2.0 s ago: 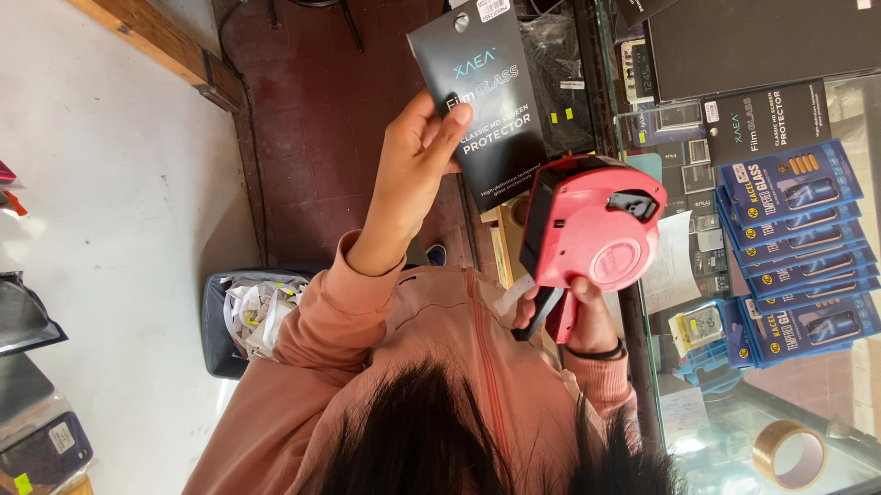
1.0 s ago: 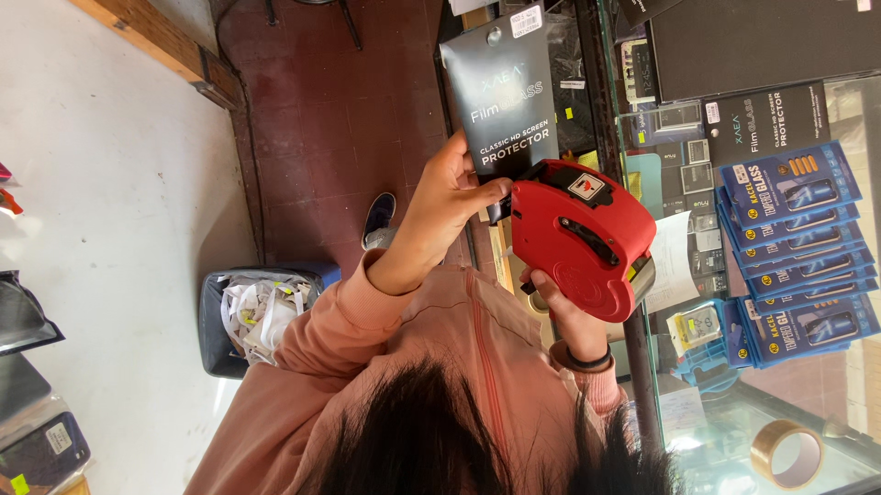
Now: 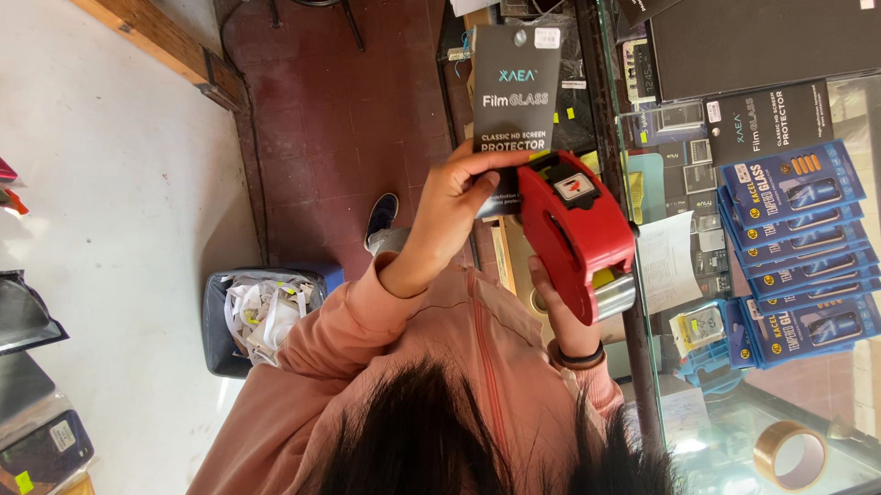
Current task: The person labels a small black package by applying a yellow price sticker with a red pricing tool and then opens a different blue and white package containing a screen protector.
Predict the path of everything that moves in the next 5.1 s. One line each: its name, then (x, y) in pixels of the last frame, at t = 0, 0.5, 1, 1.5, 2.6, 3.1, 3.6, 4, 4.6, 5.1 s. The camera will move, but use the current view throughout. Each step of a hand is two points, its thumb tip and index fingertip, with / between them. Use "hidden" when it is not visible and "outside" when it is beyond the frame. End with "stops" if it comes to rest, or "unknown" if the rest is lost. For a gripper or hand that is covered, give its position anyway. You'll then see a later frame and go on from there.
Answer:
black XAEA screen protector package: (515, 117) (492, 116) (526, 135) (525, 140) (546, 147) (548, 144) (549, 141) (564, 140) (561, 128) (613, 21)
red pricing gun: (578, 237) (718, 229) (707, 202) stops
yellow price sticker: (537, 155) (513, 145) (539, 170) (537, 176) (539, 194) (537, 193) (534, 189) (550, 182) (529, 172) (583, 57)
left hand: (498, 177)/(527, 155) (478, 166)/(504, 144) (500, 183)/(530, 170) (500, 184)/(528, 173) (514, 194)/(541, 131) (517, 191)/(499, 111) (515, 192)/(514, 135) (519, 200)/(524, 154) (506, 171)/(519, 119) (549, 105)/(558, 4)
right hand: (526, 265)/(558, 244) (649, 275)/(709, 255) (657, 254)/(697, 298) (722, 265)/(817, 278) (548, 194)/(591, 175) (546, 195)/(586, 181) (537, 189)/(584, 172) (540, 178)/(597, 171) (560, 171)/(582, 147) (614, 83)/(634, 74)

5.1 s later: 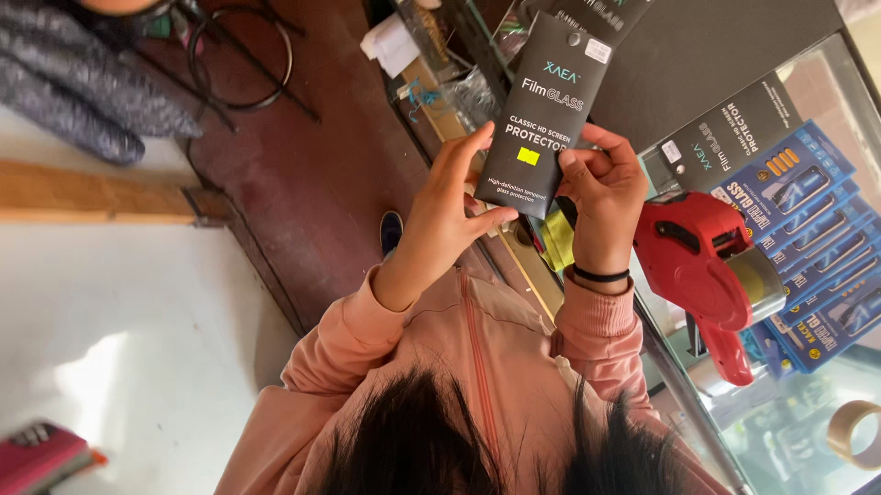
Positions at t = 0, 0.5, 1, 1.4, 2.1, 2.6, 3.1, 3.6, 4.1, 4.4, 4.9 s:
black XAEA screen protector package: (545, 115) (584, 44) (590, 25) (568, 41) (568, 41) (568, 41) (568, 41) (568, 41) hidden hidden hidden
black XAEA screen protector package: (730, 133) (730, 133) (730, 133) (730, 133) (714, 143) (645, 201) (642, 253) (658, 248) stops
red pricing gun: (699, 264) (699, 264) (699, 264) (699, 264) (832, 327) (814, 329) outside (815, 342) (791, 331) (796, 368) (753, 387)
yellow price sticker: (529, 157) (565, 74) (566, 50) (564, 37) (564, 37) hidden hidden hidden hidden hidden hidden
left hand: (514, 208)/(487, 124) (533, 131)/(543, 43) (532, 113)/(545, 32) (615, 143)/(630, 128) (680, 208)/(667, 156) (581, 242)/(582, 210) (598, 209)/(656, 218) (582, 225)/(631, 209) (618, 282)/(663, 277) (637, 313)/(679, 299) (635, 309)/(675, 284)
right hand: (567, 154)/(583, 134) (601, 84)/(621, 69) (639, 163)/(670, 138) (687, 314)/(756, 308) (761, 356)/(814, 367) (752, 359)/(801, 366) (806, 405)/(820, 386) (750, 394)/(737, 347) (741, 400)/(710, 352) (725, 407)/(729, 359) (718, 440)/(739, 410)

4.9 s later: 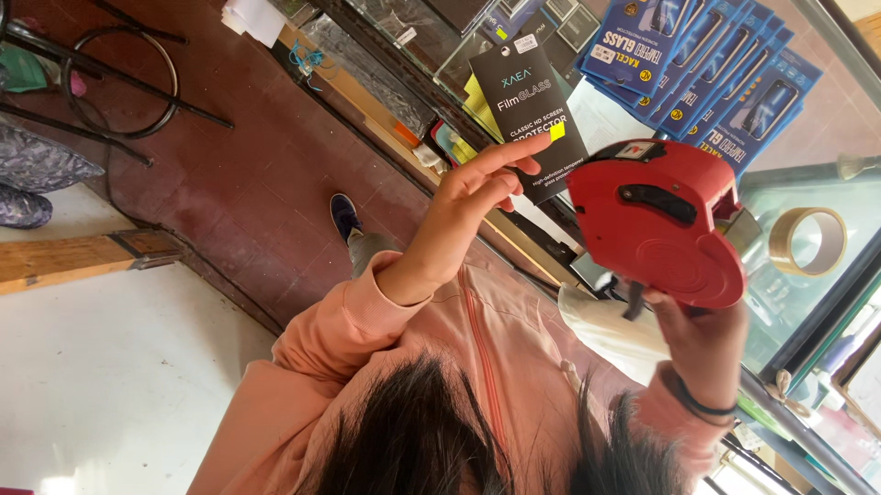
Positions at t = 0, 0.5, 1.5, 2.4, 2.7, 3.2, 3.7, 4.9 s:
black XAEA screen protector package: (530, 117) (530, 117) (530, 117) (530, 117) (530, 117) (530, 117) (505, 126) outside
red pricing gun: (658, 224) (692, 206) stops
yellow price sticker: (557, 132) (544, 156) (532, 162) (549, 161) (548, 154) (547, 152) (513, 169) outside
left hand: (515, 182)/(547, 142) (507, 194)/(531, 162) (499, 201)/(520, 170) (497, 210)/(520, 176) (494, 208)/(522, 184) (493, 210)/(521, 188) (491, 211)/(480, 174) (307, 65)/(328, 63)
right hand: (649, 293)/(667, 259) (692, 266)/(746, 270) (714, 255)/(808, 214) (563, 164)/(583, 141) (555, 154)/(574, 135) (558, 152)/(575, 130) (559, 159)/(569, 131) outside

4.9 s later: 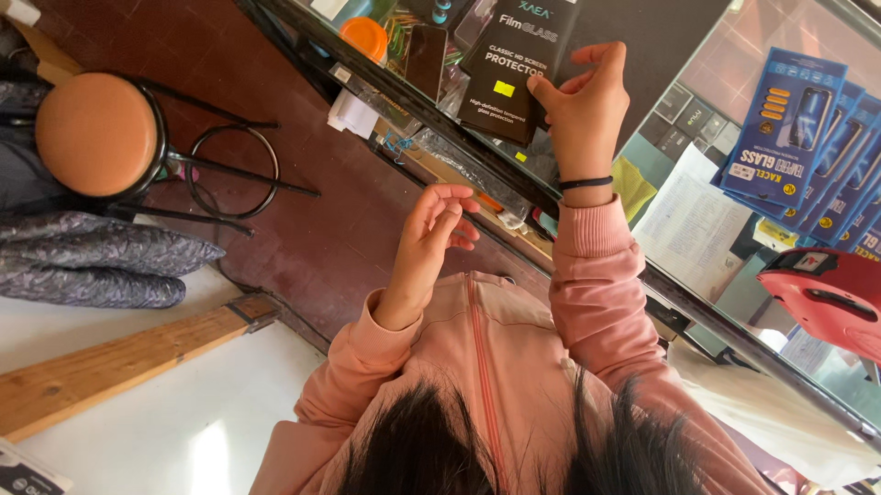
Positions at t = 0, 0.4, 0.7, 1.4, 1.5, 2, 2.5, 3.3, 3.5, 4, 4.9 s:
red pricing gun: (829, 300) (829, 300) (829, 300) outside outside outside outside stops
stack of blue tempered glass packages: (843, 172) (843, 172) (843, 172) (843, 172) (843, 172) (843, 172) (854, 202) (776, 127) (764, 137) (714, 168) (692, 127)
blue and white tempered glass package: (782, 127) (782, 127) (782, 127) (782, 127) (782, 127) (782, 127) (740, 137) (759, 165) (741, 184) (717, 216) (742, 125)
left hand: (458, 205)/(471, 197) (519, 213)/(523, 212) (616, 230)/(618, 232) (730, 208)/(741, 199) (738, 203)/(748, 195) (715, 165)/(738, 138) (713, 144)/(724, 98) (723, 225)/(732, 185) (721, 179)/(753, 101) (678, 211)/(692, 105) (725, 109)/(690, 47)
right hand: (537, 81)/(580, 67) (724, 228)/(702, 262) outside outside outside outside outside (763, 152)/(795, 104) (734, 176)/(714, 102) (753, 246)/(833, 224) (722, 126)/(764, 128)

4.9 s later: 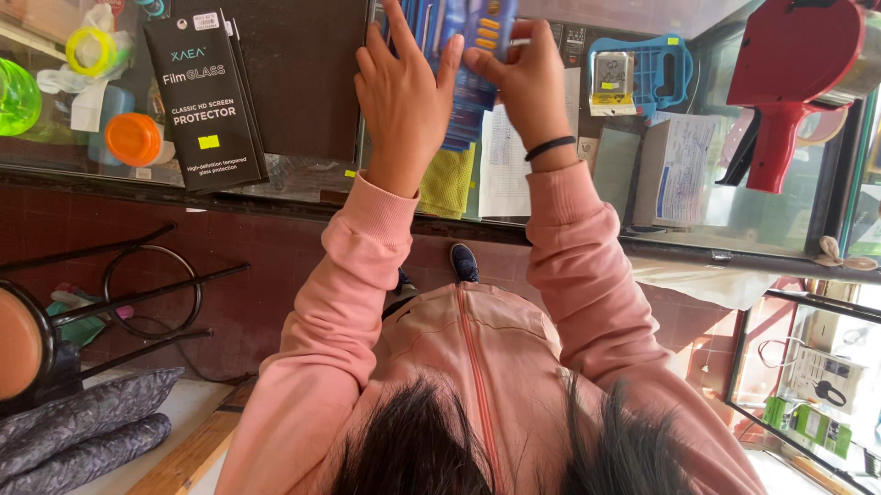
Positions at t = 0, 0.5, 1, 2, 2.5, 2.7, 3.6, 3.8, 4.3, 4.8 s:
stack of blue tempered glass packages: (440, 69) (472, 81) (524, 113) stops
blue and white tempered glass package: (485, 41) (589, 91) (548, 160) (474, 299) (463, 333) (453, 340) (443, 392) (437, 399) (435, 395) (420, 354)
left hand: (454, 38)/outside (467, 62)/(421, 18) (512, 191)/(507, 162) (424, 306)/(495, 260) (405, 326)/(495, 280) (406, 318)/(483, 276) (437, 469)/(446, 327) (434, 476)/(445, 336) (439, 444)/(437, 330) (414, 407)/(424, 298)
right hand: (469, 52)/(509, 32) (587, 129)/(611, 110) (578, 211)/(582, 183) (500, 254)/(504, 233) (477, 280)/(473, 271) (468, 306)/(462, 289) (453, 354)/(442, 344) (467, 390)/(446, 370) (458, 395)/(441, 369) (413, 364)/(427, 350)

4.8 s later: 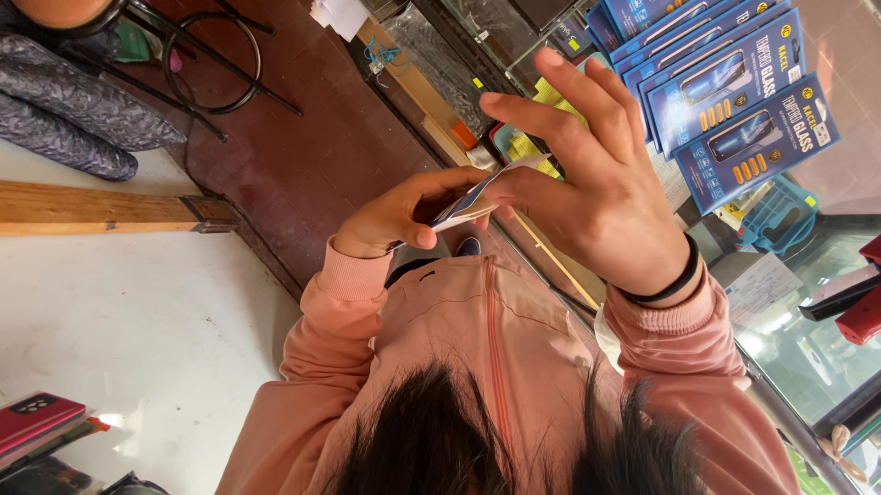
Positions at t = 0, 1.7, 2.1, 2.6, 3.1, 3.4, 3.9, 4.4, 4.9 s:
blue and white tempered glass package: (475, 202) (473, 198) (476, 194) (469, 193) (467, 187) (465, 185) (465, 185) (456, 182) (453, 185)
left hand: (432, 241)/(498, 179) (426, 204)/(523, 181) (427, 202)/(523, 173) (419, 191)/(513, 137) (409, 166)/(518, 145) (411, 165)/(510, 150) (425, 174)/(515, 162) (425, 174)/(509, 151) (418, 149)/(507, 158)

